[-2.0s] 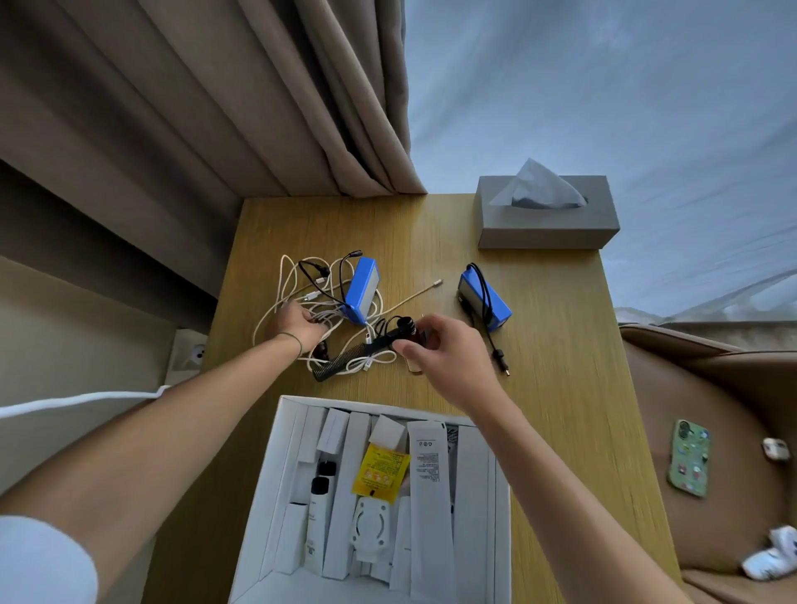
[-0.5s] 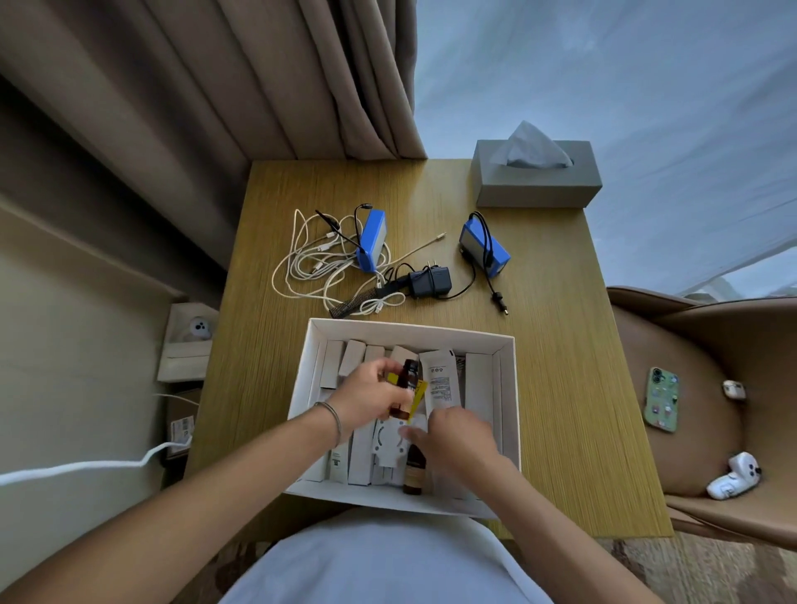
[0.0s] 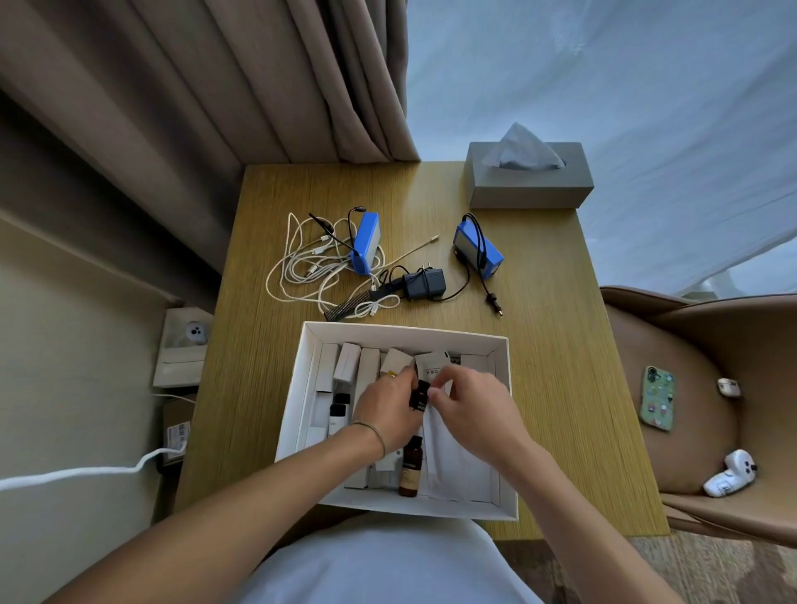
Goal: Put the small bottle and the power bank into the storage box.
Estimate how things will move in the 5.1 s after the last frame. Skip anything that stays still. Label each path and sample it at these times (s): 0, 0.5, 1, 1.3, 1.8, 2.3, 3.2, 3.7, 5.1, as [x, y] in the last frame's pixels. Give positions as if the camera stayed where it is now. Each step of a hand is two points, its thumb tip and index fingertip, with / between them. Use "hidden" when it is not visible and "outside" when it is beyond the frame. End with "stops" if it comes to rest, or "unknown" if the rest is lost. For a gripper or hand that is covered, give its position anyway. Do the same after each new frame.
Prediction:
small brown bottle with black cap: [420, 397] [409, 413] stops
blue power bank with black cord: [478, 248] [471, 241] [468, 244] [476, 231] [449, 280] [434, 411] stops
blue power bank with black cord: [366, 243] [366, 243] [366, 243] [366, 243] [366, 243] [366, 243] [364, 220] [357, 241] [382, 311]
left hand: [420, 405]/[417, 389] [386, 325]/[396, 317] [373, 286]/[384, 281] [373, 282]/[383, 277] [376, 294]/[381, 299] [373, 290]/[379, 299] [369, 241]/[374, 233] [378, 262]/[350, 229] [342, 274]/[360, 274]
right hand: [432, 383]/[432, 387] [479, 260]/[479, 247] [471, 256]/[485, 255] [475, 231]/[483, 235] [459, 284]/[447, 263] [432, 420]/[439, 406] [423, 366]/[412, 367] [430, 392]/[417, 392] [378, 318]/[370, 312]

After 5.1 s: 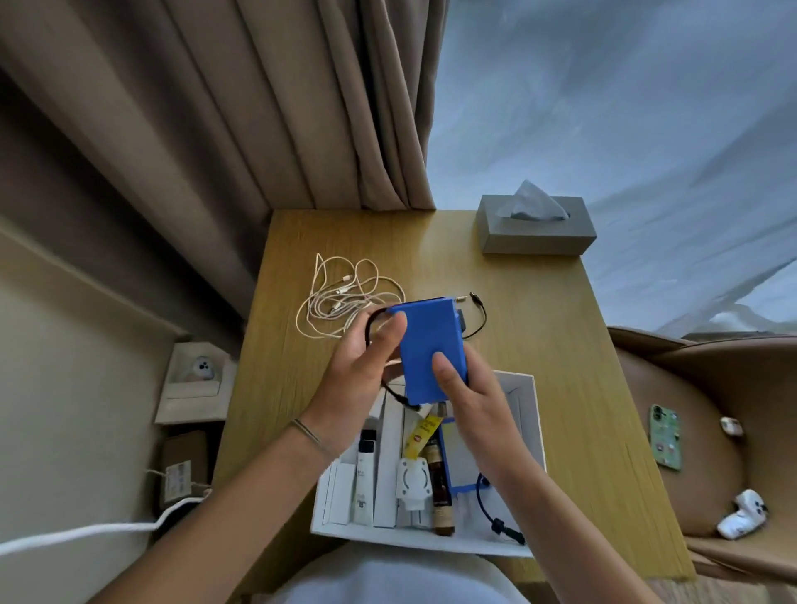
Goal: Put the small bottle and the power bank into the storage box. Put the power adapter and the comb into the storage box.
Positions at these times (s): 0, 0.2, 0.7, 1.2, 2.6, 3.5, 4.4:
blue power bank with black cord: [431, 350] [436, 406] [433, 416] [444, 492] [433, 491] stops
black power adapter: [445, 324] [445, 324] [445, 324] [445, 324] [440, 322] [424, 305] [358, 303]
left hand: [407, 316]/[412, 316] [432, 367]/[426, 364] [416, 387]/[423, 392] [443, 466]/[441, 445] [391, 330]/[403, 327] [422, 325]/[416, 298] [356, 319]/[349, 289]
right hand: [432, 357]/[420, 351] [416, 421]/[416, 393] [453, 476]/[457, 501] [480, 506]/[480, 512] [438, 331]/[447, 313] [443, 347]/[445, 295] [435, 337]/[442, 367]

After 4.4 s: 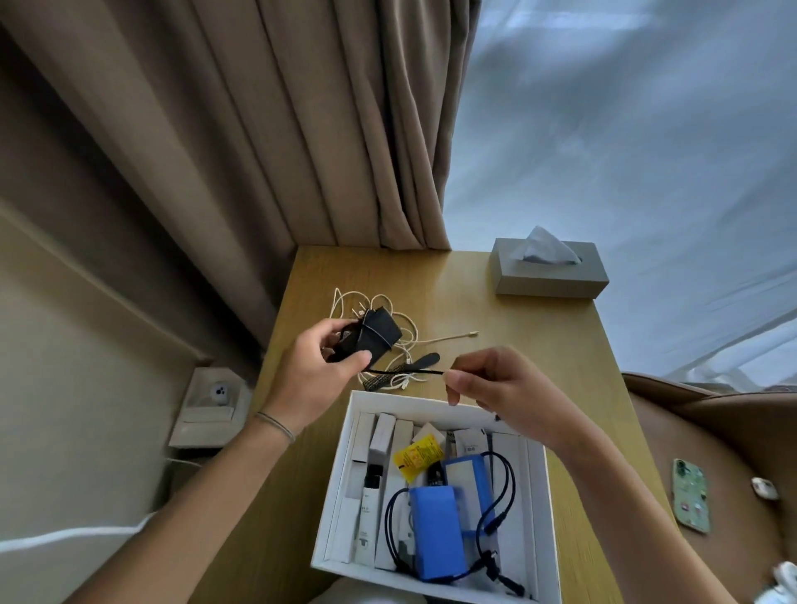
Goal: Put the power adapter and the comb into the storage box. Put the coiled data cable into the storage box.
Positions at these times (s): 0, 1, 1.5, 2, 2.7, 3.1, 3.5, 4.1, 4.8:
black power adapter: [370, 338] [397, 407] [433, 487] [467, 470] [458, 478] stops
black comb: [403, 371] [403, 371] [403, 371] [403, 371] [403, 371] [403, 371] [409, 366] [416, 338] [418, 451]
white data cable: [398, 329] [398, 329] [398, 329] [398, 329] [398, 329] [398, 329] [398, 329] [398, 329] [382, 331]
left hand: [367, 352]/[363, 323] [379, 421]/[392, 386] [407, 489]/[436, 457] [387, 460]/[413, 441] [386, 445]/[410, 440] [382, 359]/[397, 361] [387, 368]/[400, 364] [393, 345]/[398, 347] [396, 451]/[401, 454]
right hand: [439, 373]/[445, 402] [407, 436]/[413, 453] [423, 467]/[421, 446] [464, 447]/[470, 436] [464, 448]/[465, 445] [458, 369]/[448, 353] [463, 367]/[453, 351] [474, 338]/[460, 334] [421, 341]/[424, 341]

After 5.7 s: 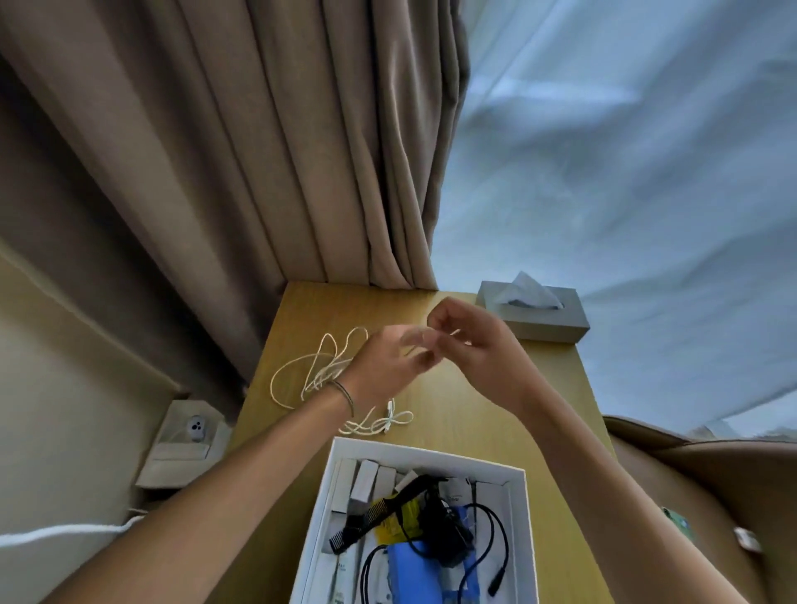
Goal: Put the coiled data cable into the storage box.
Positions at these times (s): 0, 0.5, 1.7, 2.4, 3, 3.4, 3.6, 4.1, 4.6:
white data cable: [417, 347] [320, 333] [310, 353] [353, 471] [392, 482] [395, 559] [393, 584] [410, 592] [410, 592]
white data cable: [371, 420] [371, 420] [371, 420] [371, 420] [371, 420] [371, 420] [371, 420] [371, 420] [408, 416]
left hand: [443, 353]/[447, 347] [304, 255]/[296, 292] [311, 333]/[335, 340] [356, 398]/[327, 442] [395, 472]/[409, 489] [330, 471]/[348, 475] [331, 466]/[348, 467] [346, 428]/[360, 434] [402, 426]/[407, 419]
right hand: [424, 335]/[432, 340] [398, 373]/[404, 402] [367, 383]/[362, 410] [371, 424]/[347, 415] [387, 520]/[385, 522] [429, 570]/[421, 569] [424, 596]/[408, 548] [422, 480]/[406, 464] [449, 414]/[436, 409]

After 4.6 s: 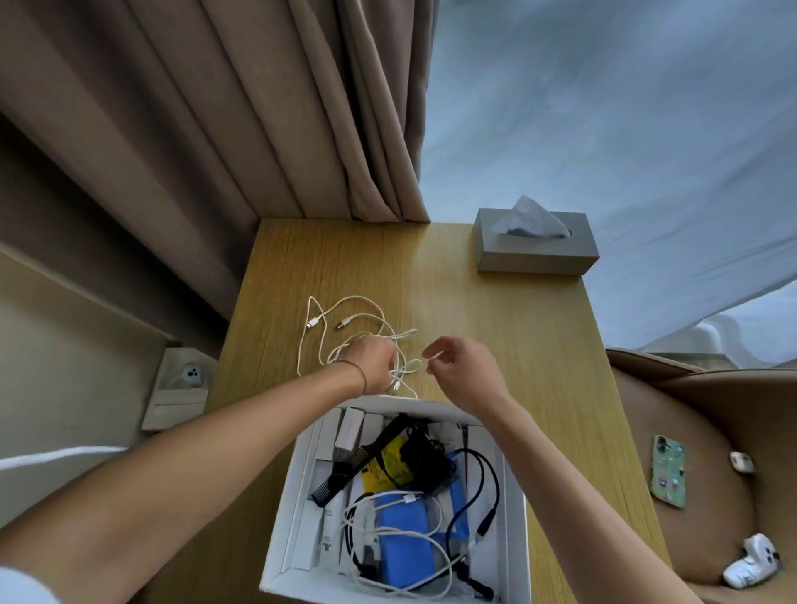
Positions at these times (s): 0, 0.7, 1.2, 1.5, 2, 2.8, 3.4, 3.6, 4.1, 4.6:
white data cable: [394, 362] [396, 350] [367, 313] [284, 325] [303, 314] [240, 378] [363, 442] [362, 440] [359, 453] [355, 445]
left hand: [387, 373]/[392, 366] [403, 343]/[399, 362] [359, 306]/[381, 316] [252, 245]/[234, 262] [252, 293]/[277, 276] [228, 343]/[220, 393] [338, 431]/[335, 442] [347, 428]/[340, 427] [343, 446]/[332, 436] [312, 404]/[311, 387]
right hand: [435, 361]/[421, 355] [418, 335]/[421, 295] [357, 341]/[375, 271] [320, 385]/[298, 350] [356, 274]/[350, 309] [418, 349]/[412, 380] [377, 458]/[371, 468] [374, 460]/[377, 470] [358, 436]/[379, 462] [383, 437]/[375, 436]

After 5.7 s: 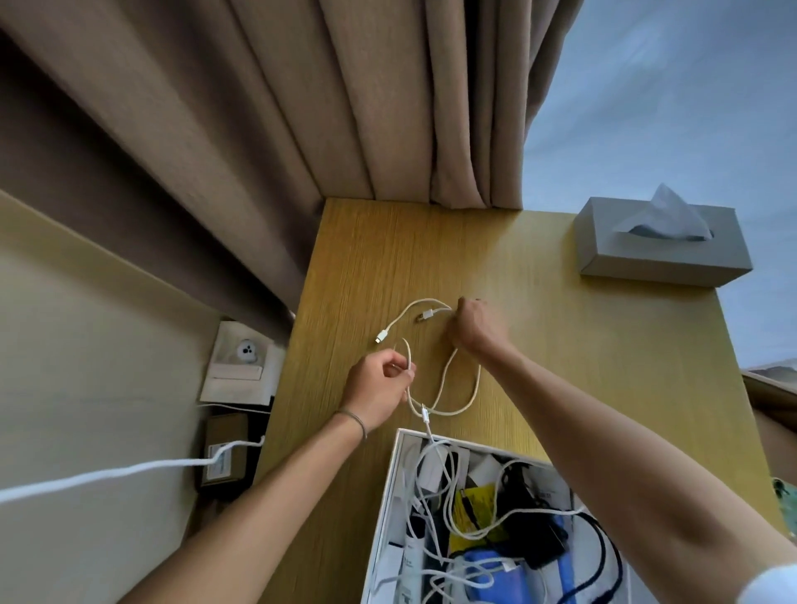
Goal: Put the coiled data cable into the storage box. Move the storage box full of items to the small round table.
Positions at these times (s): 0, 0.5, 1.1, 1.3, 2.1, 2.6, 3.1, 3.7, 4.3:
white data cable: [451, 496] [451, 496] [451, 496] [451, 496] [465, 522] [452, 505] [449, 493] stops
short white data cable: [436, 346] [445, 347] [509, 538] outside outside outside stops
white storage box: [501, 536] [501, 536] [501, 536] [501, 536] [501, 536] [501, 536] [503, 545] [508, 524] [564, 593]
left hand: [410, 369]/[412, 372] [434, 333]/[439, 330] [391, 431]/[392, 417] [392, 463]/[394, 442] [444, 485]/[479, 475] [434, 508]/[442, 506] [391, 535]/[358, 573] [396, 516]/[377, 577] [445, 510]/[392, 551]
right hand: [462, 313]/[462, 317] [437, 300]/[426, 322] [533, 521]/[531, 532] outside outside outside [635, 594]/outside [663, 561]/outside outside

